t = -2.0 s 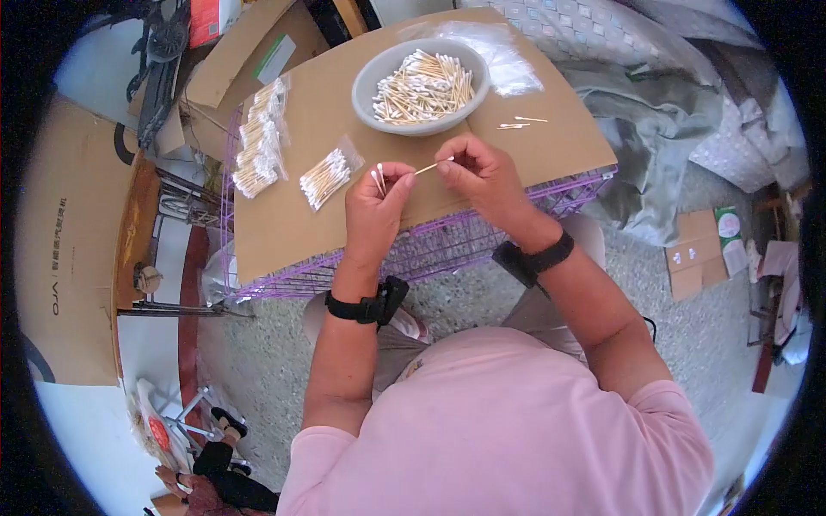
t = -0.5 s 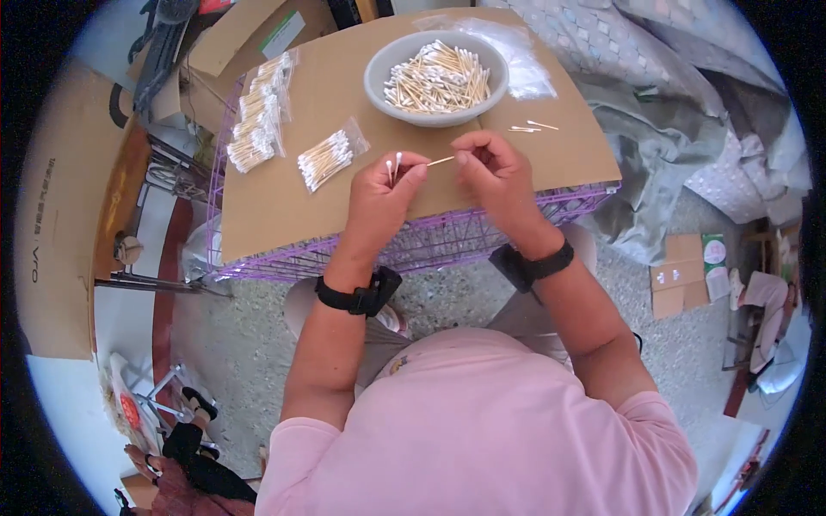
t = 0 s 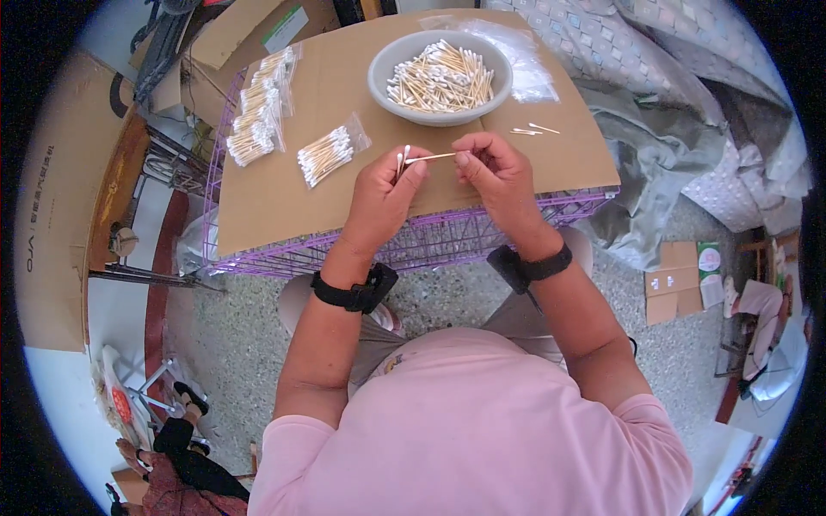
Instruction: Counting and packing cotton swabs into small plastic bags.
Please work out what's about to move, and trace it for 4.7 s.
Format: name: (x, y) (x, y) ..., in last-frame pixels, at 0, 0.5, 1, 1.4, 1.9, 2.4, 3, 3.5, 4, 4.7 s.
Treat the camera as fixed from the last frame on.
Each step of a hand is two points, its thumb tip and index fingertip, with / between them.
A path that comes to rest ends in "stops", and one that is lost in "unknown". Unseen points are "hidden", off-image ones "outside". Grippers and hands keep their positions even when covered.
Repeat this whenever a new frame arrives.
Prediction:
small bunch of cotton swabs: (401, 161) (385, 148) (429, 164) (434, 167) (419, 157) (418, 151) (420, 146) (392, 137) (387, 140) (394, 144)
single cotton swab: hidden hidden hidden hidden hidden hidden hidden (448, 103) (456, 137) (448, 143)
left hand: (422, 165)/(426, 164) (399, 151)/(418, 151) (432, 168)/(441, 162) (435, 172)/(443, 158) (425, 162)/(440, 164) (422, 158)/(435, 159) (424, 152)/(438, 154) (405, 141)/(421, 141) (411, 147)/(417, 135) (420, 145)/(424, 141)
right hand: (460, 155)/(458, 150) (457, 158)/(456, 155) (450, 164)/(450, 157) (451, 168)/(451, 161) (461, 163)/(457, 156) (435, 105)/(442, 101) (443, 87)/(450, 87) (448, 104)/(450, 99) (458, 139)/(458, 137) (449, 144)/(449, 144)

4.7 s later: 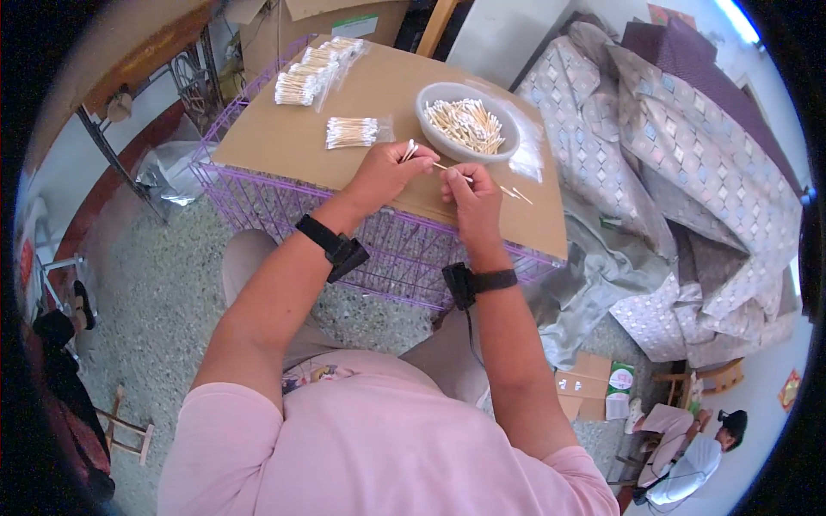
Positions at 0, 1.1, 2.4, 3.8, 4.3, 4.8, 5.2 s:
small bunch of cotton swabs: (409, 151) (402, 147) (414, 161) (397, 150) (393, 148) (400, 144) (412, 151)
single cotton swab: (449, 170) (442, 166) (453, 169) (429, 168) (425, 164) (426, 162) (425, 170)
right hand: (450, 171)/(449, 172) (448, 172)/(447, 170) (446, 171)/(443, 171) (431, 181)/(435, 179) (430, 180)/(433, 176) (436, 179)/(437, 173) (429, 181)/(433, 177)

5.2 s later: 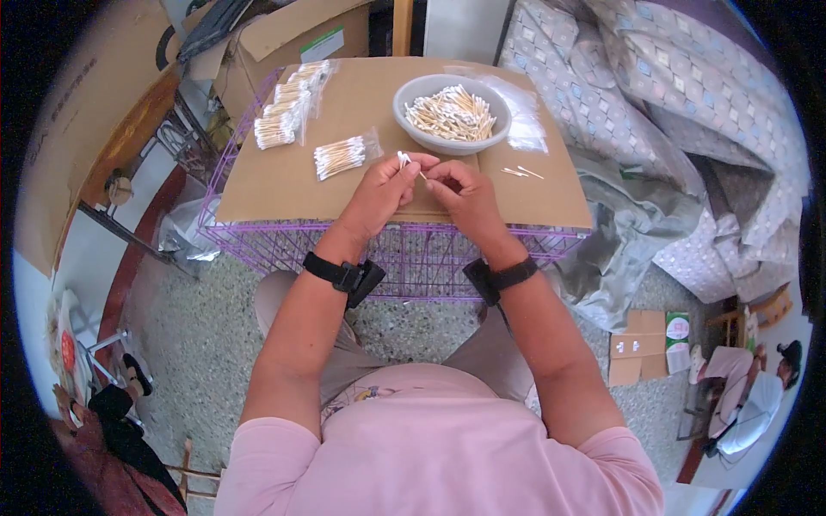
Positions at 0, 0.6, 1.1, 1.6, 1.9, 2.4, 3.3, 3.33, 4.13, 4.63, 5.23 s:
small bunch of cotton swabs: (403, 161) (382, 160) (391, 157) (393, 165) (394, 160) (393, 158) (392, 149) (394, 149) (391, 152) (392, 152) (395, 158)
single cotton swab: (422, 175) (402, 172) hidden hidden hidden hidden hidden hidden hidden hidden hidden
single cotton swab: hidden hidden hidden hidden hidden (448, 100) (450, 154) (449, 155) (433, 164) (436, 166) (442, 170)
left hand: (416, 164)/(433, 165) (395, 156)/(414, 163) (408, 160)/(421, 164) (408, 166)/(420, 169) (410, 162)/(423, 168) (409, 160)/(422, 166) (417, 156)/(425, 155) (419, 157)/(426, 155) (419, 159)/(421, 157) (420, 160)/(422, 159) (423, 166)/(425, 166)
right hand: (429, 186)/(432, 180) (448, 167)/(446, 163) (424, 123)/(425, 121) (414, 127)/(418, 125) (419, 122)/(425, 122) (447, 106)/(445, 104) (462, 151)/(460, 150) (462, 153)/(460, 152) (440, 170)/(442, 167) stops

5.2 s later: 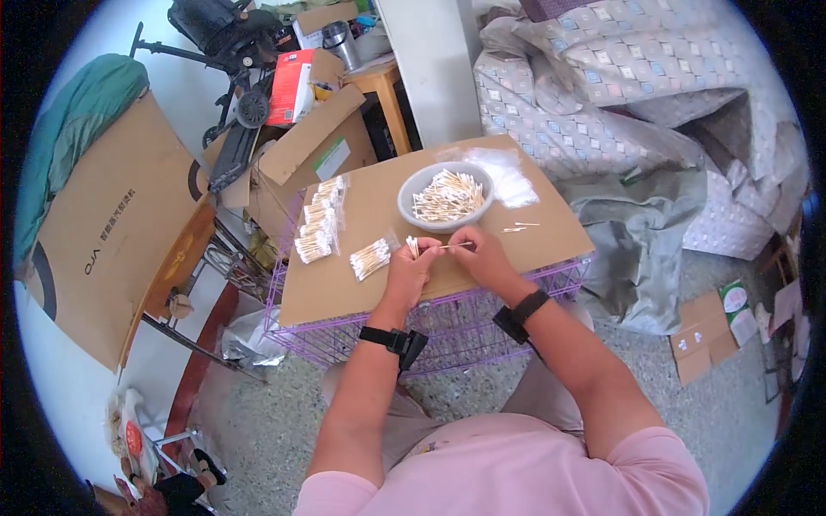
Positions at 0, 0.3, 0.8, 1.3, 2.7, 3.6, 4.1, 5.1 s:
single cotton swab: (453, 245) (457, 238) (448, 238) (443, 249) (438, 246) (439, 246) (440, 250) (432, 251)
left hand: (437, 247)/(439, 246) (445, 250)/(448, 249) (429, 241)/(434, 242) (437, 244)/(440, 244) (431, 243)/(435, 243) (432, 243)/(435, 243) (435, 242)/(444, 241) (421, 236)/(436, 247)

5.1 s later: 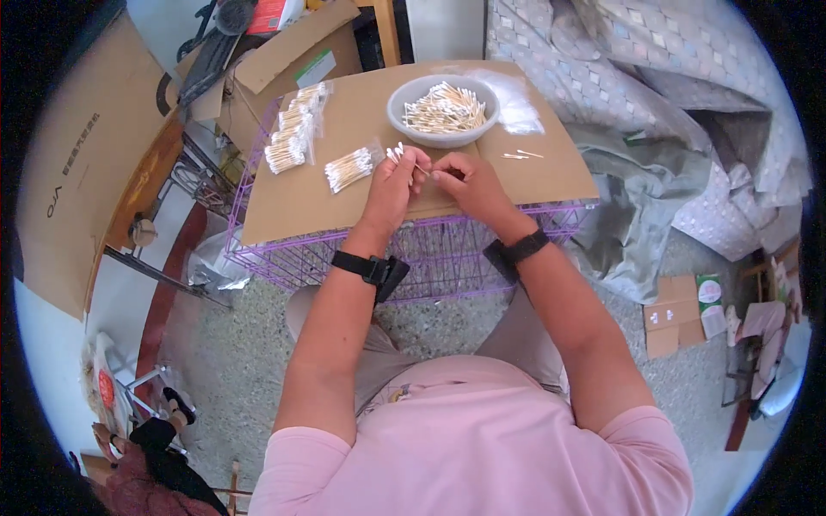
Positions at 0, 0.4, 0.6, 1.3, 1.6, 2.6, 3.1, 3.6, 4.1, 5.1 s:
single cotton swab: hidden hidden hidden hidden hidden (438, 132) (438, 161) stops
left hand: (411, 150)/(427, 163) (404, 146)/(423, 160) (406, 146)/(425, 157) (413, 150)/(427, 160) (416, 150)/(430, 160) (412, 150)/(428, 158) (416, 152)/(431, 154) (426, 159)/(434, 157) stops
right hand: (436, 176)/(438, 173) (440, 175)/(442, 175) (454, 164)/(456, 168) (454, 131)/(458, 124) (450, 126)/(452, 122) (439, 136)/(442, 143) (444, 175)/(449, 172) (442, 176)/(450, 175) (442, 175)/(446, 172) (449, 169)/(454, 164)

